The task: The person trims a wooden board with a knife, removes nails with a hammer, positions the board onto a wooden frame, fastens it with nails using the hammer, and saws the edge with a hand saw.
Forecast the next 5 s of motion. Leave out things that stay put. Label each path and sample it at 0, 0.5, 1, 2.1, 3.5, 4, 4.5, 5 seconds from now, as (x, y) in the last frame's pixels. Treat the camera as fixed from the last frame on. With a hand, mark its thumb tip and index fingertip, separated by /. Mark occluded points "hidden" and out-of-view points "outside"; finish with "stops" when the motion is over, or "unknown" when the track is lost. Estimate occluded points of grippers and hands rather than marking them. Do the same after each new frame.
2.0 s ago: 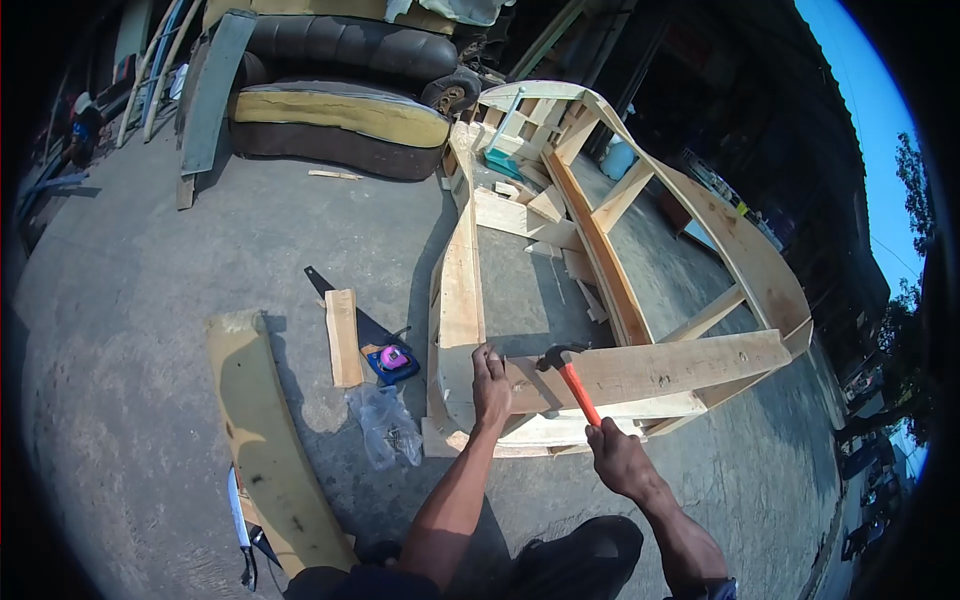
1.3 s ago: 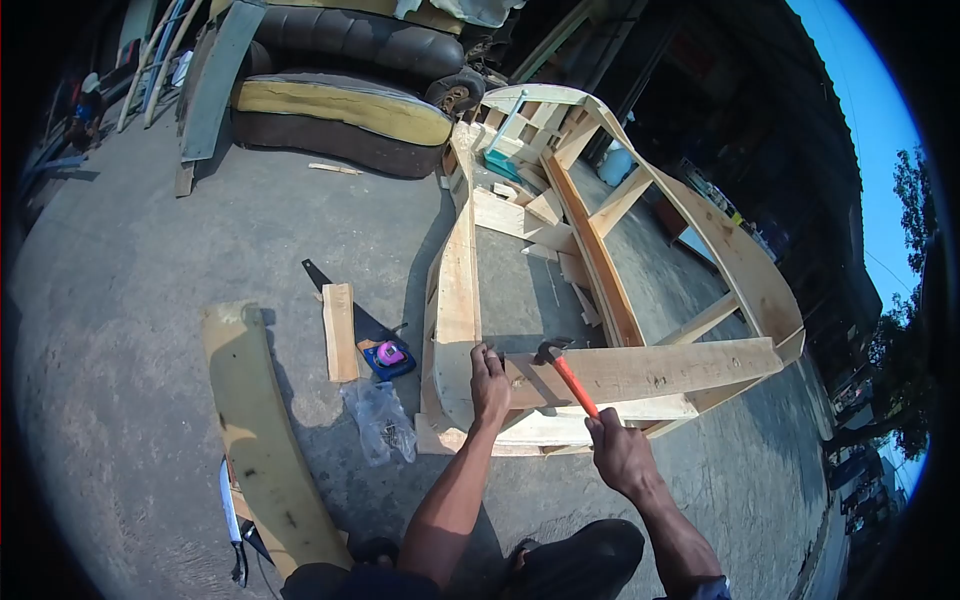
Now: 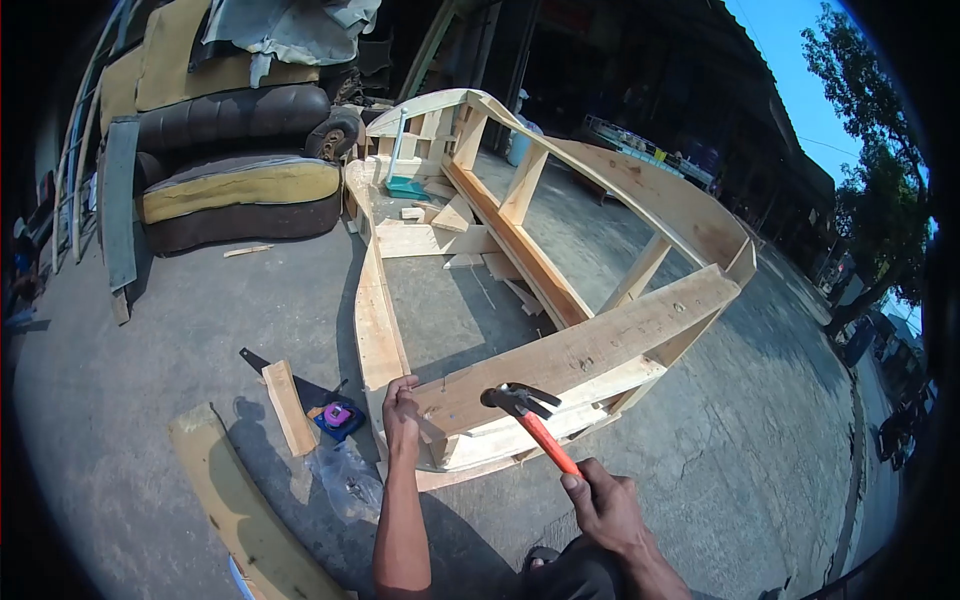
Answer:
claw hammer with orange handle: (542, 435) (515, 526) hidden (497, 524) (492, 504) (492, 511) stops
hand saw with blue handle: (305, 390) (305, 390) (305, 390) (305, 390) (302, 399) (288, 375) (262, 327) (363, 248)
pink tape measure: (334, 415) (334, 415) (334, 415) (341, 414) (262, 461) stops
left hand: (405, 379)/(417, 377) (407, 372)/(409, 387) (451, 592)/(549, 547) (347, 418)/(333, 399) (339, 434)/(335, 428) unknown
right hand: (568, 475)/(576, 478) (530, 534)/(536, 535) (526, 525)/(526, 512) (513, 556)/(515, 545) (481, 540)/(482, 534) unknown

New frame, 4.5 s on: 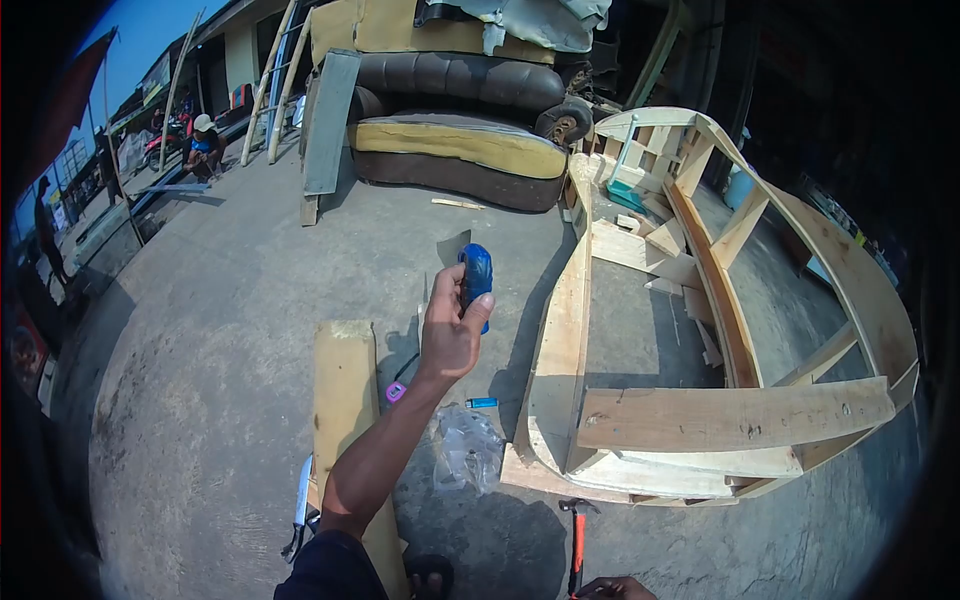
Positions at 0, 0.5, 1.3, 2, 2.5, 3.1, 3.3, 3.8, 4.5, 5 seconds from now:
hand saw with blue handle: (468, 270) (726, 184) (814, 311) (718, 509) (745, 503) (745, 523) (749, 487) (763, 462) (705, 534) (703, 503)
left hand: (500, 296)/(484, 267) (695, 359)/(652, 255) (565, 403)/(563, 398) (602, 383)/(590, 377) (609, 386)/(592, 382) (608, 386)/(590, 381) (610, 387)/(593, 383) (611, 387)/(595, 386) (594, 381)/(588, 377) (590, 383)/(588, 378)
right hand: (590, 583)/(583, 581) (721, 383)/(603, 357) (736, 517)/(775, 486) outside/(630, 575) outside/(635, 567) outside/(639, 596) outside/(642, 565) (588, 589)/(642, 537) outside outside/(627, 581)

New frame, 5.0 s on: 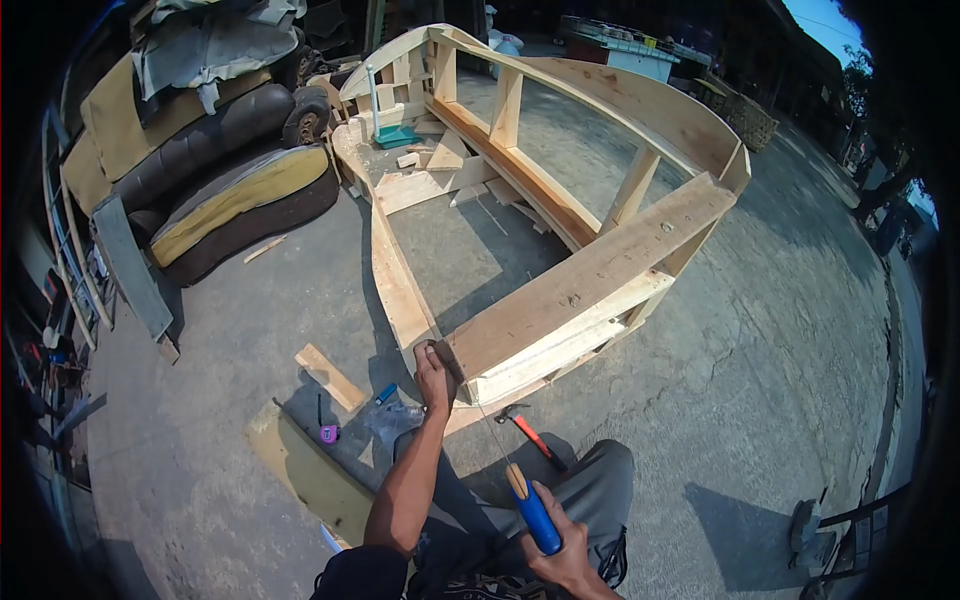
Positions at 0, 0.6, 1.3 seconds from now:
hand saw with blue handle: (489, 427) (469, 386) (491, 427)
right hand: (521, 518)/(533, 468) (512, 488)/(518, 442) (529, 521)/(540, 475)

